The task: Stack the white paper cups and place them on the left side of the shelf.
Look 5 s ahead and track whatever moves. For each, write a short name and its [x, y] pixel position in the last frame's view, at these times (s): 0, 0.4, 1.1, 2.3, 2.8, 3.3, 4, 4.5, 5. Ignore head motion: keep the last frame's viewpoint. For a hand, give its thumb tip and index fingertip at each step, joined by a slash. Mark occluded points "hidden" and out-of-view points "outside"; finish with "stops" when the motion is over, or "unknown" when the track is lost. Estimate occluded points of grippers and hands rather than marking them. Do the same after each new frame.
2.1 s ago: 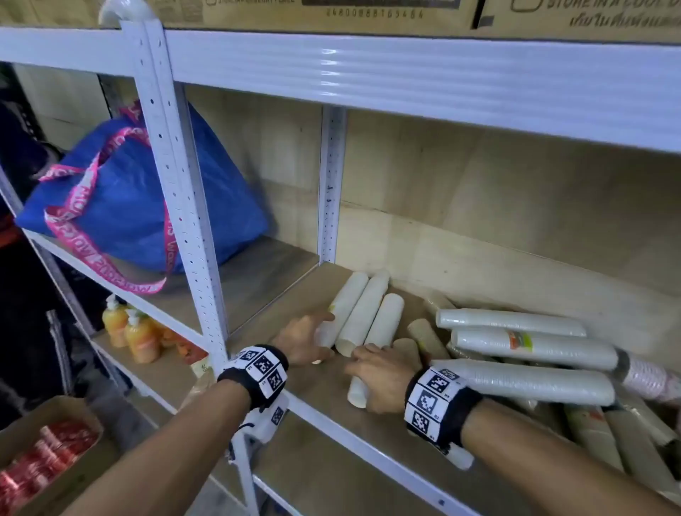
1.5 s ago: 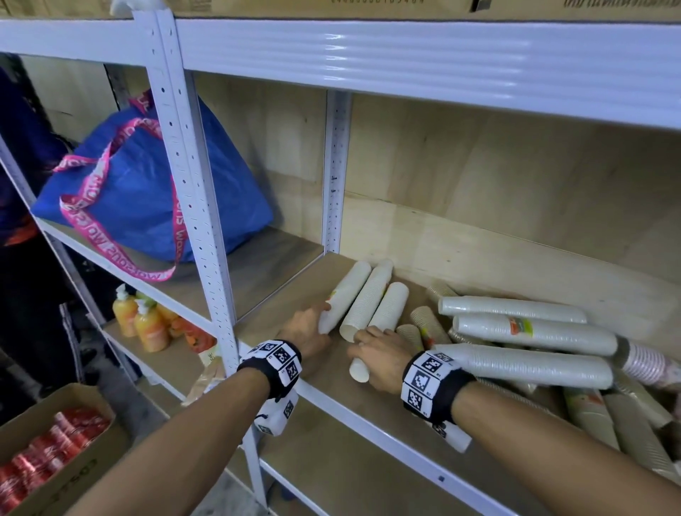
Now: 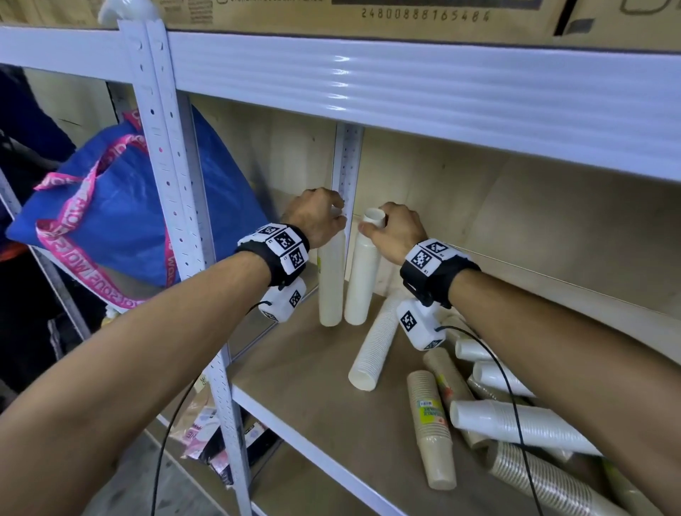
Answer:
white paper cup stack: [331, 270] [332, 270] [329, 268] [332, 265] [345, 271] stops
white paper cup stack: [363, 268] [354, 263] [350, 257] [353, 255] [390, 286] stops
white paper cup stack: [376, 343] [376, 343] [376, 343] [376, 343] [376, 343] [376, 343] [381, 341] [395, 325] [381, 248]
white paper cup stack: [527, 427] [527, 427] [527, 427] [527, 427] [527, 427] [527, 427] [513, 424] [506, 387] [437, 273]
left hand: [344, 213]/[341, 202] [348, 218]/[345, 218] [346, 219]/[345, 217] [348, 217]/[349, 210] [399, 206]/[393, 187] [412, 323]/[402, 297] [390, 369]/[379, 320] [389, 355]/[385, 317] [374, 305]/[368, 264]
right hand: [361, 222]/[374, 220] [356, 230]/[368, 225] [353, 226]/[364, 213] [356, 229]/[363, 214] [407, 265]/[413, 241] [468, 399]/[460, 356] [511, 452]/[488, 400] [495, 412]/[483, 371] [421, 258]/[439, 235]

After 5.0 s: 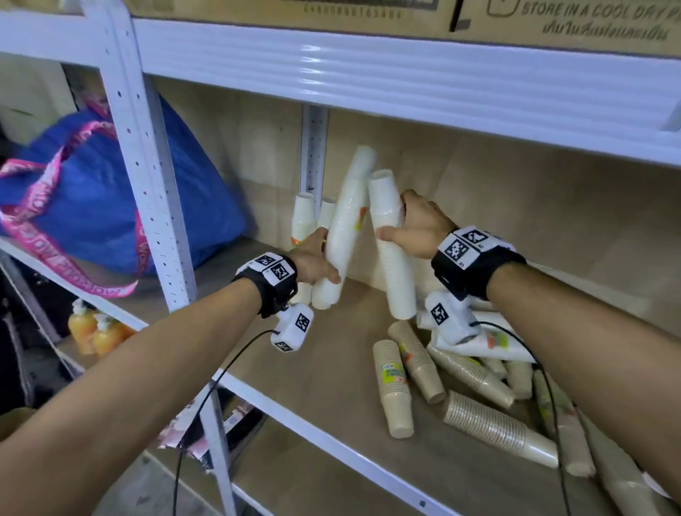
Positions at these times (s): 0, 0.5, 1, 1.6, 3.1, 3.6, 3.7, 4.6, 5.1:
white paper cup stack: [345, 228] [304, 251] [300, 271] [298, 271] stops
white paper cup stack: [392, 245] [333, 258] [323, 273] stops
white paper cup stack: [490, 345] [490, 345] [490, 345] [490, 345] [490, 345] [490, 345] [490, 345] [490, 345] [504, 344]
left hand: [339, 279]/[334, 243] [306, 301]/[302, 267] [303, 312]/[298, 282] [323, 209]/[309, 197] [310, 216]/[308, 206] [320, 206]/[318, 192] [335, 196]/[330, 182] [448, 289]/[450, 271] [433, 332]/[440, 309]
right hand: [378, 232]/[394, 212] [327, 243]/[342, 228] [319, 260]/[330, 244] [320, 216]/[337, 208] [320, 220]/[327, 218] [320, 214]/[330, 195] [328, 209]/[341, 190] [459, 311]/[464, 286] [458, 355]/[462, 326]

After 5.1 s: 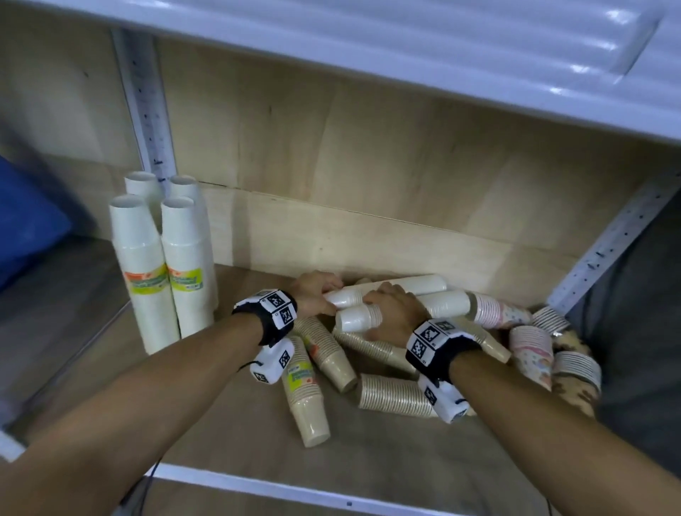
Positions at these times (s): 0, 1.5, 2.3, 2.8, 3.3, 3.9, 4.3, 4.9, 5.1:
white paper cup stack: [385, 288] [280, 266] [98, 344] [105, 339] [109, 333] [114, 327] [120, 324] [125, 317] [126, 317]
white paper cup stack: [404, 311] [348, 269] [162, 333] [157, 334] [164, 325] [167, 320] [170, 317] [176, 310] [178, 309]
left hand: [337, 316]/[341, 288] [284, 165]/[288, 133] [114, 252]/[119, 217] [114, 242]/[125, 213] [113, 238]/[118, 215] [117, 236]/[119, 216] [125, 231]/[129, 215] stops
right hand: [364, 335]/[365, 302] [297, 203]/[318, 167] [154, 281]/[169, 238] [147, 250]/[165, 212] [154, 232]/[151, 214] [147, 236]/[154, 226] [140, 239]/[155, 221] [147, 240]/[161, 232] [143, 241]/[157, 229]

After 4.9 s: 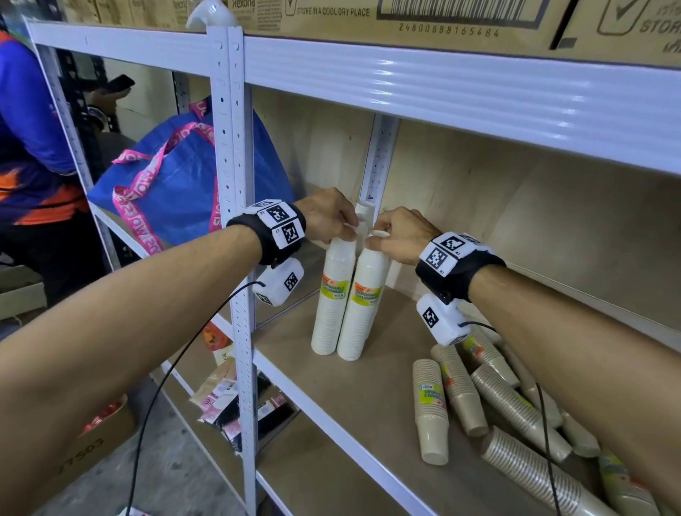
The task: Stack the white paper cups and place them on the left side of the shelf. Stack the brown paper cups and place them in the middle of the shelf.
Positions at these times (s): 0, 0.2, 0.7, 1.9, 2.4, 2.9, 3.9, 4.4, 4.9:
white paper cup stack: [333, 289] [333, 290] [340, 277] stops
white paper cup stack: [364, 296] [364, 296] [373, 279] stops
brown paper cup stack: [430, 410] [430, 410] [430, 410] [431, 412] [433, 414] [442, 395] [439, 342] stops
brown paper cup stack: [461, 390] [461, 390] [461, 390] [457, 379] [458, 378] [463, 368] [464, 357] stops
left hand: [355, 234]/[356, 227] [356, 234]/[356, 226] [400, 220]/[405, 202] [420, 415]/[447, 396] [415, 421]/[450, 405] [427, 406]/[448, 384] [448, 349]/[445, 320] [448, 324]/[459, 309] [455, 318]/[458, 307]
right hand: [366, 243]/[374, 240] [364, 243]/[373, 238] [401, 236]/[416, 220] [456, 419]/[474, 384] [454, 419]/[477, 385] [467, 399]/[479, 376] [477, 336]/[475, 316] [470, 330]/[473, 319] [469, 326]/[474, 321]

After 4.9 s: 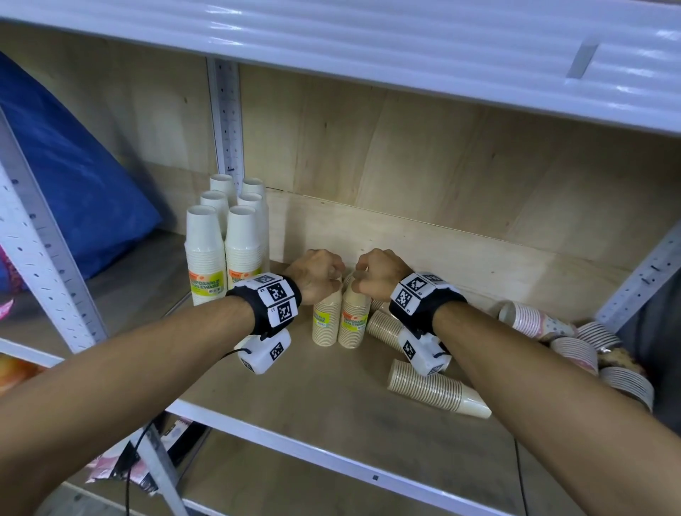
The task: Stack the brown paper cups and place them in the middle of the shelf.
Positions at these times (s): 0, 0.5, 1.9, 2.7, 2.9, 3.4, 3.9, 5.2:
brown paper cup stack: [327, 313] [329, 309] [338, 268] [340, 272] [324, 259] stops
brown paper cup stack: [354, 314] [356, 312] [350, 266] [348, 269] [339, 261] stops
brown paper cup stack: [387, 330] [387, 330] [387, 330] [387, 330] [387, 330] [387, 330] [415, 339] [415, 316]
brown paper cup stack: [439, 389] [439, 389] [439, 389] [439, 389] [439, 389] [439, 389] [437, 388] [446, 367]
left hand: [341, 278]/[342, 267] [342, 276]/[344, 265] [307, 243]/[310, 233] [300, 245]/[303, 242] [314, 239]/[311, 225] [396, 284]/[400, 264] [417, 348]/[425, 330] [415, 338]/[429, 310]
right hand: [355, 282]/[359, 276] [354, 283]/[358, 275] [329, 250]/[335, 246] [327, 258]/[331, 246] [337, 259]/[340, 240] [405, 296]/[410, 277] [437, 377]/[449, 368] [456, 374]/[459, 347]

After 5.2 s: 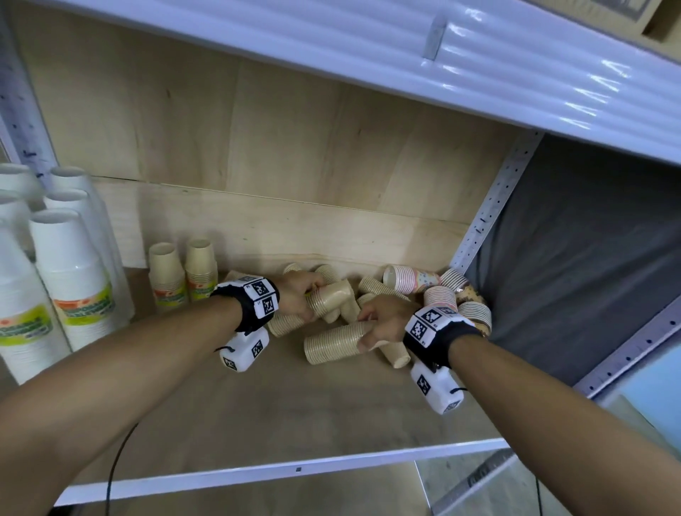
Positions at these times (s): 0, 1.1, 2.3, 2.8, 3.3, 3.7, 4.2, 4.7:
brown paper cup stack: [311, 306] [312, 314] [316, 318] [316, 318] [317, 319] [317, 319] [293, 323] [212, 310]
brown paper cup stack: [347, 340] [340, 315] [342, 318] [342, 318] [342, 319] [342, 319] [336, 318] [260, 309]
left hand: [315, 321]/[323, 290] [322, 298]/[322, 274] [331, 283]/[331, 272] [331, 285]/[337, 276] [331, 285]/[335, 273] [326, 287]/[336, 277] [295, 282]/[310, 280] [215, 267]/[219, 259]
right hand: [357, 346]/[356, 319] [346, 294]/[339, 275] [340, 285]/[350, 273] [340, 287]/[350, 273] [340, 290]/[354, 284] [338, 290]/[349, 280] [325, 283]/[346, 270] [254, 274]/[264, 264]

